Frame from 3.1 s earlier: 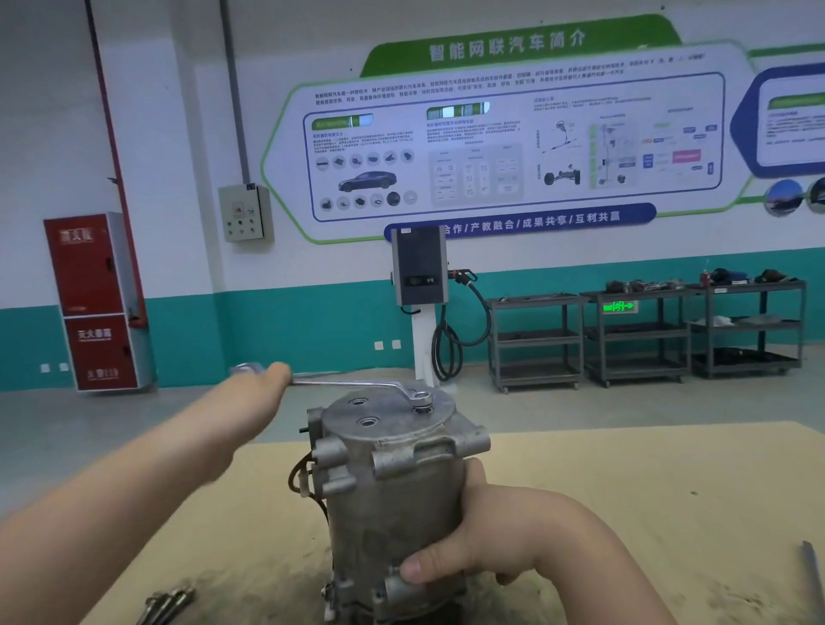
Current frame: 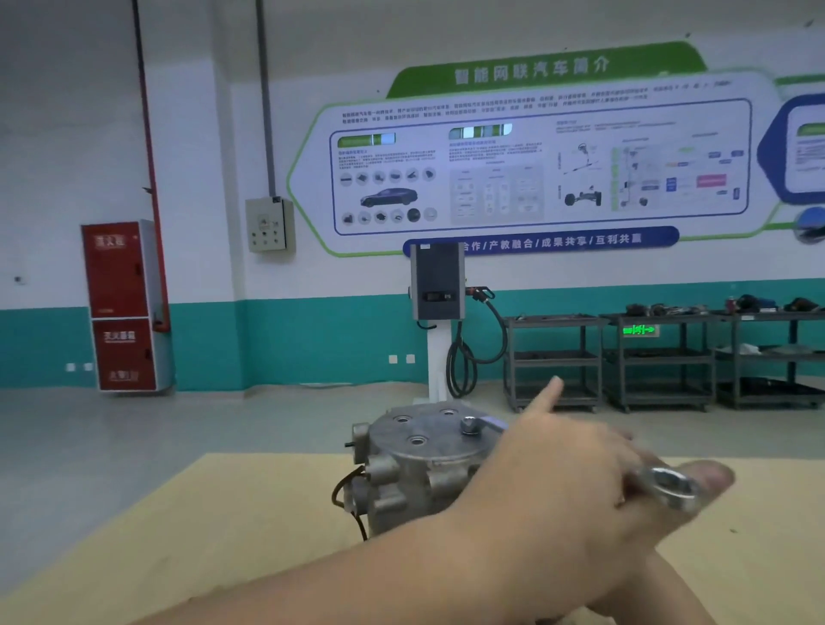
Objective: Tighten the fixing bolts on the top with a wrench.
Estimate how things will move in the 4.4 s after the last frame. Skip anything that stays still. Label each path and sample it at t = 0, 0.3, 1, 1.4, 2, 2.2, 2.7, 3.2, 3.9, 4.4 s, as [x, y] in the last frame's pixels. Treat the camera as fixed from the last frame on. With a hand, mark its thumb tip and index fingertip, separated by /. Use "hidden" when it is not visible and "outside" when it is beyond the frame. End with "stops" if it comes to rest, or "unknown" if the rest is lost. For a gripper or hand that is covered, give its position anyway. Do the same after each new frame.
silver offset ring wrench: [574, 454] [374, 435] [488, 387] [455, 468] [360, 425] [362, 431] [375, 451] [474, 449] [458, 421] [462, 436]
grey metal compressor: hidden [437, 522] [434, 523] [461, 533] [425, 506] [421, 520] [423, 534] [367, 527] [359, 531] [369, 529]
short hex bolt: [470, 429] [466, 430] [466, 427] hidden hidden hidden hidden [428, 420] stops
left hand: [712, 459]/[656, 501] [352, 377]/[404, 417] [506, 400]/[483, 406] [542, 497]/[542, 503] [400, 454]/[376, 388] [428, 505]/[384, 399] [434, 497]/[379, 404] [333, 421]/[339, 432] [222, 603]/[227, 604] [238, 599]/[232, 596]

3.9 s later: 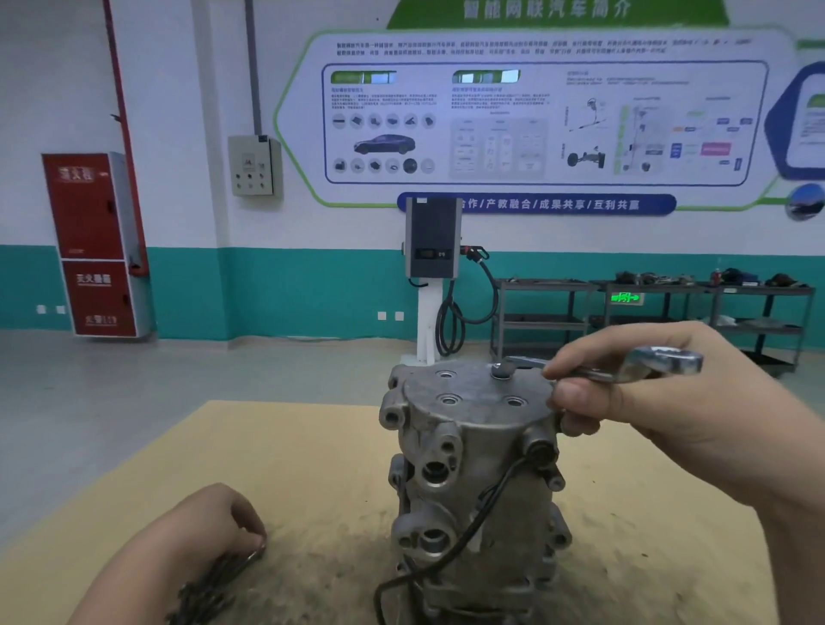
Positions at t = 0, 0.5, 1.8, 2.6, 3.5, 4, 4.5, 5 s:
silver offset ring wrench: [596, 372] [592, 389] [650, 305] [646, 327] [668, 385] [391, 415] [430, 343] [484, 335]
grey metal compressor: [477, 490] [483, 488] [524, 477] [524, 483] [549, 486] [500, 479] [465, 475] [509, 492]
short hex bolt: hidden hidden [510, 367] [519, 388] [532, 384] [524, 386] [517, 388] [510, 390]
left hand: [251, 547]/[257, 548] [268, 544]/[263, 541] [513, 380]/[515, 364] [507, 393]/[541, 401] [544, 409]/[572, 378] unknown
right hand: [574, 436]/[537, 389] [583, 444]/[538, 399] [675, 263]/[632, 300] [693, 302]/[685, 318] [697, 327]/[704, 385] [391, 424]/[367, 400] [481, 372]/[454, 356] [513, 361]/[491, 326]

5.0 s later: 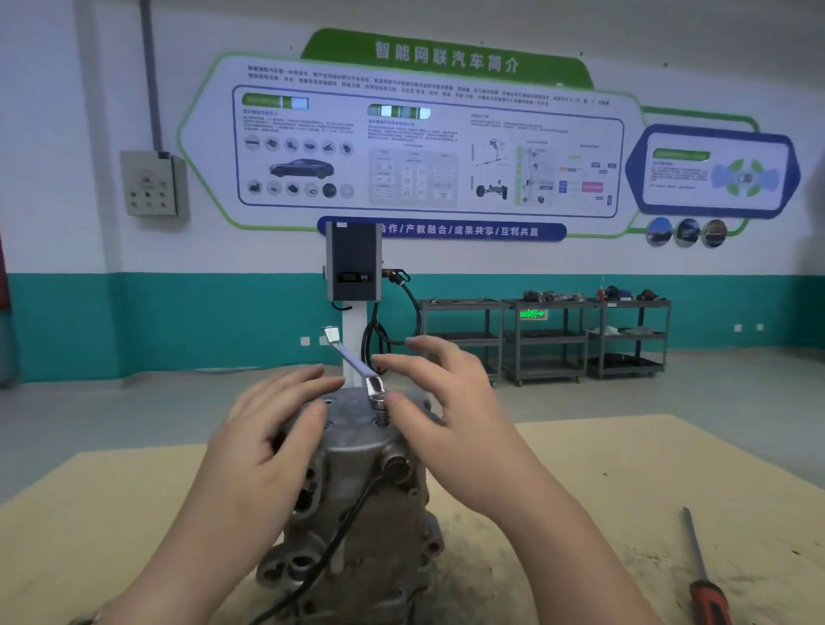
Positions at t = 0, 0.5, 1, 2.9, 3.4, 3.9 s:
silver offset ring wrench: [356, 362] [405, 360] [516, 417] hidden [410, 369] [289, 437]
grey metal compressor: [361, 509] [366, 521] [366, 526] [351, 486] [353, 496] [357, 523]
short hex bolt: [380, 412] [383, 415] [385, 414] hidden [359, 417] [400, 419]
left hand: [335, 386]/[352, 376] [403, 424]/[407, 386] [399, 428]/[404, 408] unknown
right hand: [381, 385]/[363, 354] [441, 407]/[432, 404] [464, 414]/[479, 420] [397, 418]/[395, 385] [406, 411]/[390, 399] [404, 413]/[384, 405]

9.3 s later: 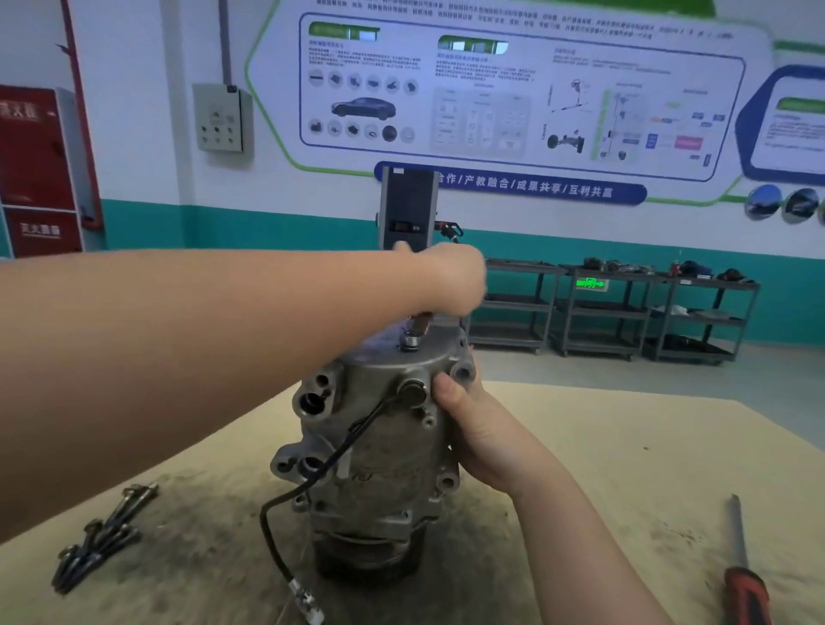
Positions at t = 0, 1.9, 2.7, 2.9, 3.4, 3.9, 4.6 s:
silver offset ring wrench: [423, 313] [301, 352] [387, 320] [403, 314] [440, 300] [457, 301] [475, 308]
short hex bolt: [410, 341] [407, 348] [403, 349] [403, 349] [401, 349] [390, 351] [399, 340]
left hand: [466, 276]/[462, 292] [353, 305]/[379, 301] [519, 303]/[477, 294] [469, 286]/[464, 253] [470, 271]/[470, 283] [522, 273]/[501, 299] [343, 386]/[344, 305]
right hand: [418, 391]/[414, 349] [419, 390]/[423, 334] [425, 405]/[429, 336] [422, 401]/[427, 340] [416, 395]/[431, 323] [485, 294]/[476, 327] [486, 299]/[476, 293]

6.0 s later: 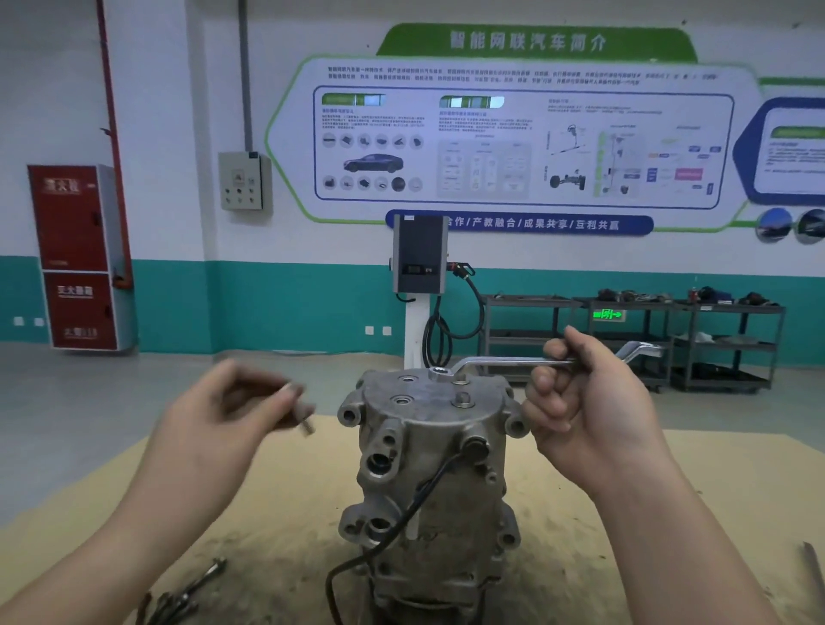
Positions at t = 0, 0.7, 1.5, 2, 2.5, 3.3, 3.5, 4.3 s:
silver offset ring wrench: [548, 362] [543, 361] [523, 360] [592, 397] [317, 432] [560, 374] [654, 432] [494, 356]
grey metal compressor: [432, 496] [432, 496] [431, 499] [440, 503] [471, 598] [452, 529] [454, 536] [457, 527]
short hex bolt: [303, 420] [405, 393] [405, 393] [409, 417] [447, 418] [487, 420] [486, 437] [489, 413]
left hand: [293, 394]/[287, 394] [380, 347]/[402, 330] [389, 376]/[381, 326] [490, 506]/[370, 352] [388, 452]/[384, 436] [494, 578]/[370, 457] [512, 602]/[366, 459] outside/[377, 525]
right hand: [561, 331]/[557, 356] [555, 328]/[552, 353] [523, 337]/[505, 352] [609, 347]/[618, 340] [327, 437]/[322, 418] [548, 361]/[563, 356] [595, 399]/[620, 384] [483, 326]/[466, 337]

